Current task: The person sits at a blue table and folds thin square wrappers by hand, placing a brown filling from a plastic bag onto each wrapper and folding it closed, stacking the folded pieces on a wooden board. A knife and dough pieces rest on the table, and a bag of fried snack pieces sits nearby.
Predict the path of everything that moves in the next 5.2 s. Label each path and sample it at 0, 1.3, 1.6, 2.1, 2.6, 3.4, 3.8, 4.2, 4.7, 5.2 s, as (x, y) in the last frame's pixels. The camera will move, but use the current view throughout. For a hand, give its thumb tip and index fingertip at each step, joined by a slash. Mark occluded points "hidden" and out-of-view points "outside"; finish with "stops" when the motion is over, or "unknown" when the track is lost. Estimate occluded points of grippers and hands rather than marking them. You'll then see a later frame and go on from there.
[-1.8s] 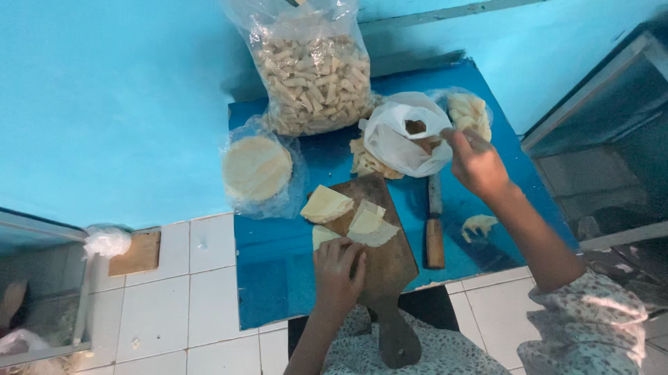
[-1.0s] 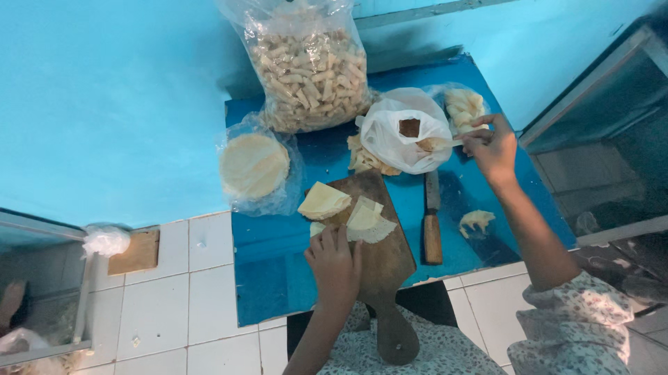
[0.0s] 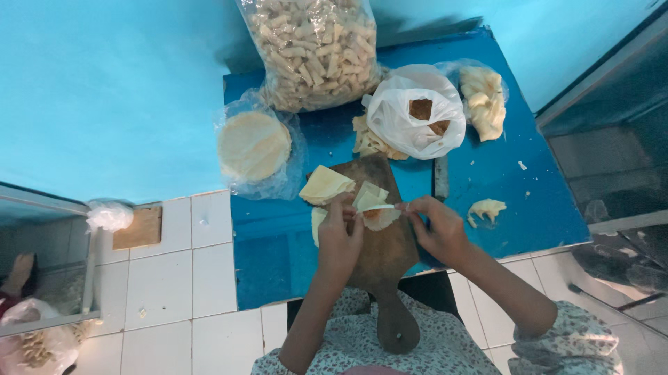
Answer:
small plastic spoon: (380, 207) (452, 125) (454, 130) stops
thin pastry wrapper: (381, 218) (386, 216) (387, 215) (385, 218) (376, 217) (373, 218) (372, 215) (368, 212) stops
left hand: (360, 216)/(351, 197) (366, 218)/(366, 197) (370, 227)/(375, 210) (371, 233)/(374, 218) (370, 233)/(372, 214) (368, 237)/(370, 220) (366, 225)/(370, 217) (361, 219)/(364, 215) stops
right hand: (407, 214)/(411, 209) (468, 123)/(471, 110) (433, 162)/(443, 134) (400, 217)/(402, 198) (382, 222)/(383, 201) (382, 222)/(382, 201) (382, 226)/(379, 205) (374, 218)/(373, 200) (375, 222)/(370, 209) (378, 219)/(372, 201)

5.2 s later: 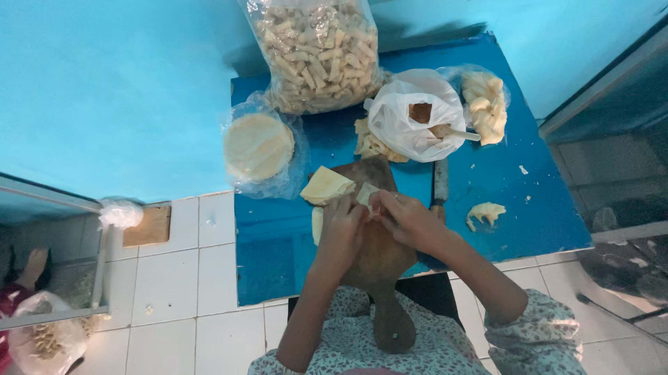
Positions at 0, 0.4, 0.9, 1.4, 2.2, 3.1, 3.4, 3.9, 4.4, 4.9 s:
thin pastry wrapper: (371, 210) (369, 205) (367, 204) (366, 203) (365, 198) (364, 194) (365, 189) (373, 153) hidden hidden
left hand: (365, 219)/(366, 214) (361, 217)/(364, 208) (361, 211)/(363, 206) (361, 214)/(363, 211) (361, 212)/(363, 193) (356, 201)/(357, 187) (360, 202)/(356, 186) (367, 204)/(346, 179) (367, 199)/(356, 185) (369, 213)/(350, 203)
right hand: (379, 221)/(373, 203) (378, 215)/(369, 200) (385, 213)/(366, 198) (382, 214)/(372, 202) (384, 206)/(369, 193) (383, 201)/(367, 183) (374, 194)/(372, 172) (386, 164)/(391, 132) unknown

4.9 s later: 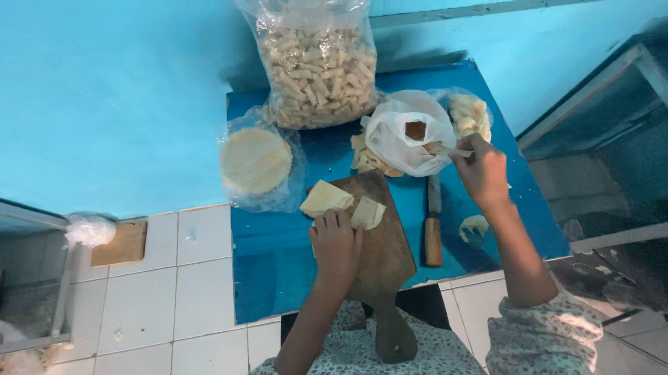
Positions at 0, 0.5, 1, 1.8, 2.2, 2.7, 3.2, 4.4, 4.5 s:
small plastic spoon: (447, 150) (438, 146) (446, 148) (377, 205) (375, 207) (375, 210) (440, 146) (442, 152) (442, 152)
left hand: (361, 227)/(342, 217) (362, 215)/(356, 206) (350, 218)/(343, 207) (348, 217)/(338, 201) (352, 219)/(342, 202) (351, 218)/(342, 204) (357, 218)/(359, 206) (365, 224)/(368, 203) (365, 224)/(368, 205)
right hand: (447, 151)/(460, 142) (439, 139)/(443, 123) (473, 138)/(483, 124) (393, 200)/(395, 180) (396, 207)/(396, 189) (398, 209)/(399, 193) (453, 145)/(461, 124) (386, 222)/(378, 199) (389, 226)/(380, 203)

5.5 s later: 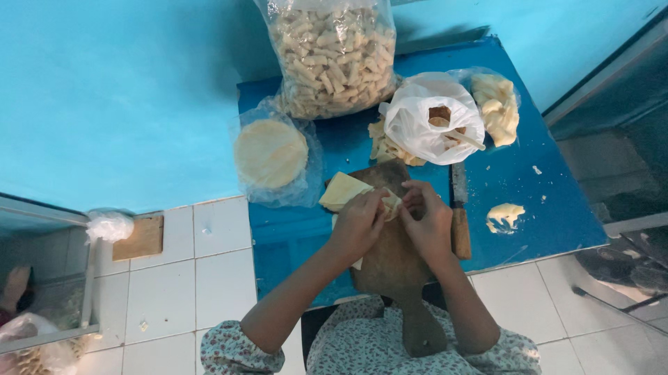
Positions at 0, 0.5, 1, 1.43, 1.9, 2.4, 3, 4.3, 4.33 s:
left hand: (382, 214)/(386, 196) (386, 215)/(389, 197) (387, 220)/(398, 211) (386, 222)/(400, 213) (385, 214)/(385, 194) (383, 216)/(382, 201) (380, 218)/(382, 212) (377, 211)/(381, 206) (377, 210)/(380, 206)
right hand: (399, 206)/(406, 183) (405, 209)/(416, 186) (408, 216)/(421, 193) (406, 214)/(420, 192) (395, 210)/(400, 190) (392, 217)/(403, 194) (397, 226)/(399, 200) (394, 209)/(392, 187) (394, 209)/(392, 185)

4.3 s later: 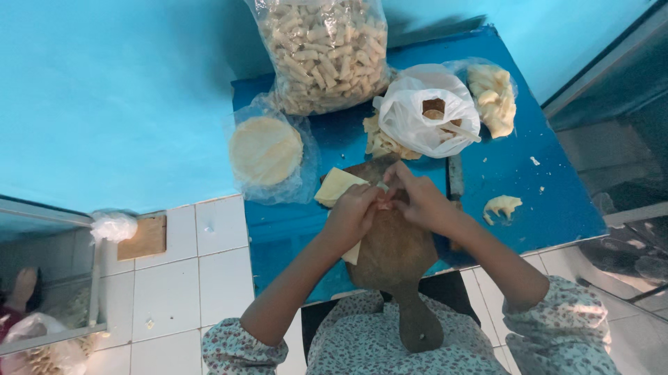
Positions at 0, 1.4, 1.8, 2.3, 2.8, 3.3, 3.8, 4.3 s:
thin pastry wrapper: (383, 192) (379, 191) (377, 190) (373, 186) (373, 184) (370, 180) (378, 154) hidden
left hand: (376, 205)/(378, 200) (377, 204)/(374, 198) (368, 203)/(371, 196) (373, 203)/(376, 190) (372, 197)/(373, 190) (356, 178)/(354, 162) (349, 159)/(345, 144) (345, 152)/(341, 138)
right hand: (393, 203)/(390, 180) (386, 205)/(387, 191) (390, 204)/(382, 193) (383, 202)/(377, 184) (386, 199)/(380, 186) (391, 192)/(375, 167) (393, 158)/(354, 150) outside

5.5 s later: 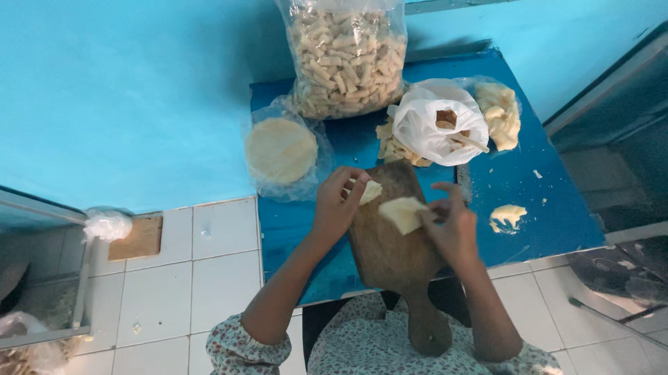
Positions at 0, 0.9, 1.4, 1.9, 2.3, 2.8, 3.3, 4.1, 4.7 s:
thin stack of pastry wrappers: (403, 214) (413, 219) (425, 213) (397, 194) (397, 205) (399, 211) (398, 218) (362, 184) (358, 184)
thin pastry wrapper: hidden hidden hidden hidden hidden hidden (405, 231) (389, 226) (380, 229)
left hand: (365, 178)/(365, 179) (365, 179)/(365, 182) (366, 182)/(365, 182) (383, 201)/(403, 212) (386, 216)/(397, 236) (402, 232)/(390, 235) (390, 218)/(386, 230) (347, 186)/(359, 195) (346, 180)/(350, 198)
right hand: (422, 213)/(438, 187) (432, 223)/(447, 197) (441, 214)/(458, 191) (417, 222)/(424, 209) (393, 233)/(414, 216) (409, 227)/(423, 214) (423, 220)/(433, 209) (412, 223)/(411, 207) (384, 211)/(377, 199)

